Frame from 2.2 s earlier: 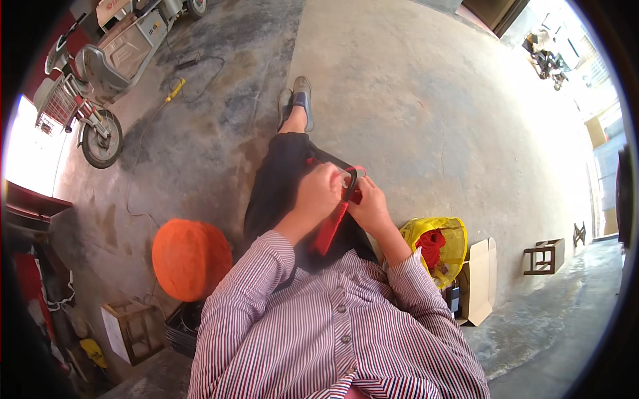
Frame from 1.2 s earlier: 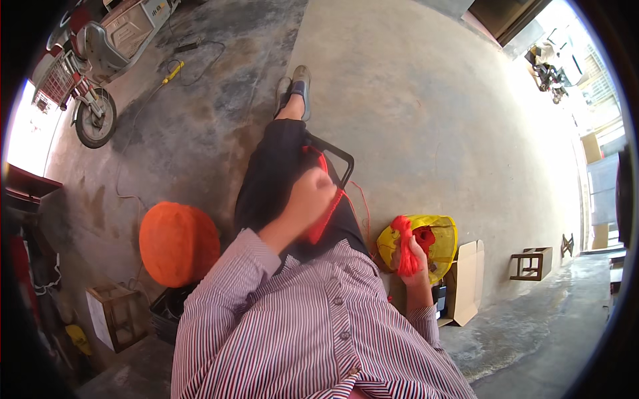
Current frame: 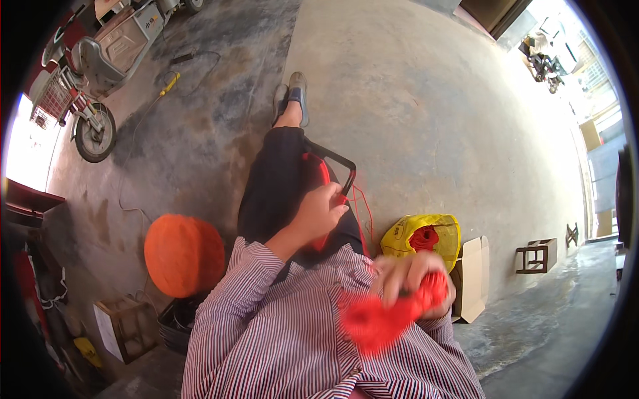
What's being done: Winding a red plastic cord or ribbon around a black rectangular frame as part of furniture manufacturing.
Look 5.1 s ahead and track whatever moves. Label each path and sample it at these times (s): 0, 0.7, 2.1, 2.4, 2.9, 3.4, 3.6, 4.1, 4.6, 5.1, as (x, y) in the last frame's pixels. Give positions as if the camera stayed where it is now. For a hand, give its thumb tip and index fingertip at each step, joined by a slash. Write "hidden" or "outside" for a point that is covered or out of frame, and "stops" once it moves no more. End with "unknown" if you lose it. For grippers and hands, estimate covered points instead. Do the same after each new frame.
bundle of red plastic cord: (391, 312) (416, 254) (414, 254) (377, 226) (347, 181) (392, 334) (413, 360) (395, 223) (367, 244) (368, 192)
left hand: (344, 207)/(340, 187) (324, 160)/(334, 164) (344, 190)/(338, 189) (379, 248)/(381, 229) (333, 181)/(339, 164) (350, 207)/(345, 187) (350, 206)/(345, 187) (349, 207)/(343, 189) (349, 212)/(346, 193) (345, 164)/(344, 158)
right hand: (436, 315)/(421, 294) (412, 246)/(423, 233) (420, 237)/(410, 237) (373, 238)/(353, 229) (350, 194)/(352, 179) (430, 321)/(397, 317) (444, 353)/(414, 359) (405, 209)/(393, 204) (363, 242)/(356, 232) (365, 197)/(363, 189)

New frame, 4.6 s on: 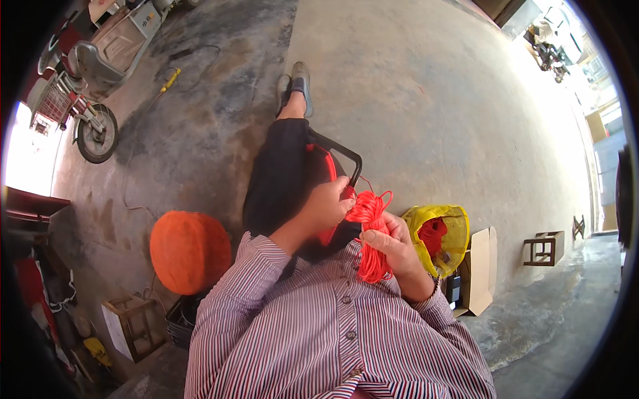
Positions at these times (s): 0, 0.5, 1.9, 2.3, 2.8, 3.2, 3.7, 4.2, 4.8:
black rectangular frame partly wrapped in red cord: (346, 194) (353, 190) (324, 200) (341, 194) (341, 197) (341, 197) (345, 188) (351, 188) (343, 189)
bundle of red plastic cord: (371, 235) (372, 181) (455, 226) (415, 257) (385, 243) (313, 151) (426, 205) (378, 210) (407, 240)
left hand: (353, 202)/(349, 182) (347, 153)/(346, 147) (319, 163)/(321, 173) (342, 168)/(346, 169) (379, 246)/(378, 222) (332, 154)/(336, 147) (348, 195)/(344, 180) (352, 196)/(350, 185) (356, 180)/(348, 161)
right hand: (368, 234)/(360, 223) (368, 186)/(366, 177) (465, 230)/(446, 222) (418, 252)/(412, 256) (399, 232)/(373, 232) (371, 179)/(369, 165) (447, 213)/(444, 187) (378, 201)/(373, 187) (411, 242)/(400, 230)

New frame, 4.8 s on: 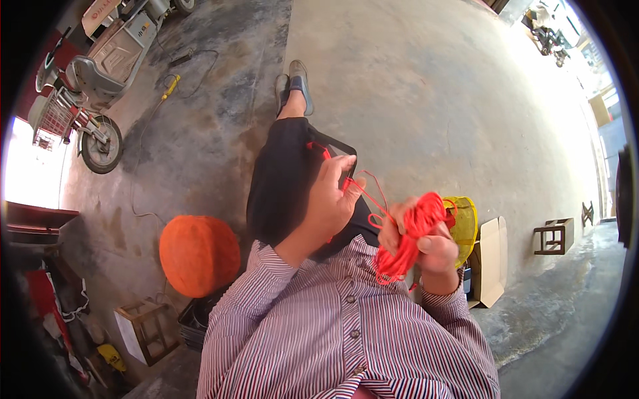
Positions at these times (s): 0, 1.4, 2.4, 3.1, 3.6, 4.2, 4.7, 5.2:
bundle of red plastic cord: (411, 236) (422, 245) (369, 163) (461, 310) (355, 182) (462, 217) (409, 217) (314, 148)
left hand: (359, 176)/(350, 157) (351, 169)/(348, 168) (345, 168)/(350, 149) (360, 173)/(353, 163) (335, 147)/(334, 163) (352, 155)/(352, 166) (384, 215)/(381, 190) (330, 156)/(338, 145)
right hand: (415, 239)/(404, 226) (429, 232)/(421, 230) (375, 172)/(380, 158) (493, 291)/(467, 282) (354, 176)/(357, 167) (482, 205)/(459, 197) (427, 195)/(404, 193) (361, 169)/(360, 153)

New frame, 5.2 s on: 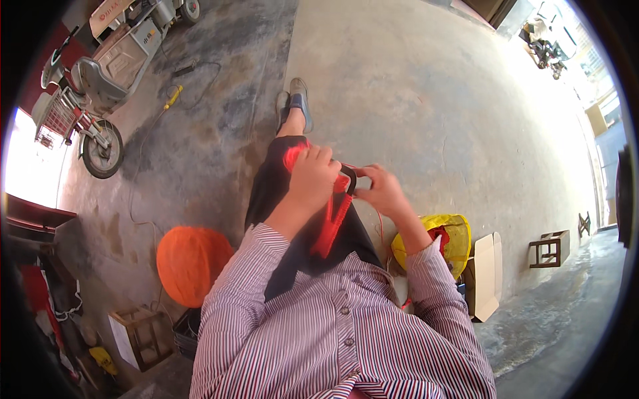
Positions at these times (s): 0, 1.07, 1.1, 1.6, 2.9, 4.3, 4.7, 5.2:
black rectangular frame partly wrapped in red cord: (341, 207) (345, 199) (345, 200) (339, 193) (337, 212) (339, 200) (344, 198) (341, 207)
bundle of red plastic cord: (312, 166) (412, 243) (405, 256) (466, 303) (426, 255) (417, 322) outside (368, 193)
left hand: (326, 173)/(334, 163) (357, 203)/(350, 190) (356, 202)/(349, 188) (361, 182)/(351, 171) (348, 182)/(352, 180) (356, 201)/(352, 183) (360, 198)/(354, 186) (340, 171)/(342, 187)
right hand: (356, 186)/(356, 170) (429, 205)/(394, 211) (423, 217)/(388, 226) (459, 308)/(457, 288) (428, 247)/(422, 243) (461, 305)/(424, 297) (481, 391)/(468, 386) (368, 197)/(370, 187)

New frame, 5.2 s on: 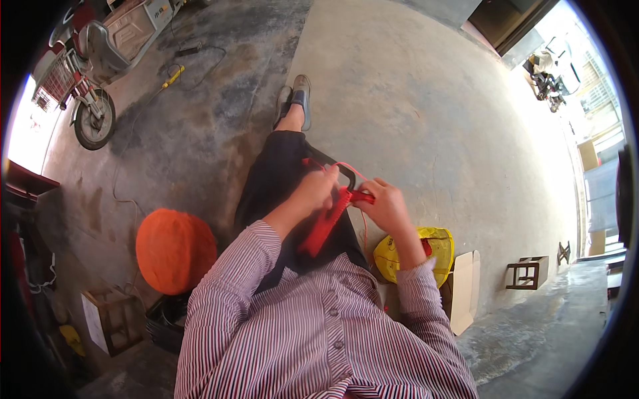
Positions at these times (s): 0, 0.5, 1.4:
bundle of red plastic cord: (361, 198) (411, 190) (362, 196)
left hand: (336, 172)/(335, 189) (347, 159)/(348, 173) (330, 223)/(327, 211)
right hand: (360, 201)/(363, 192) (420, 187)/(413, 170) (356, 191)/(353, 189)

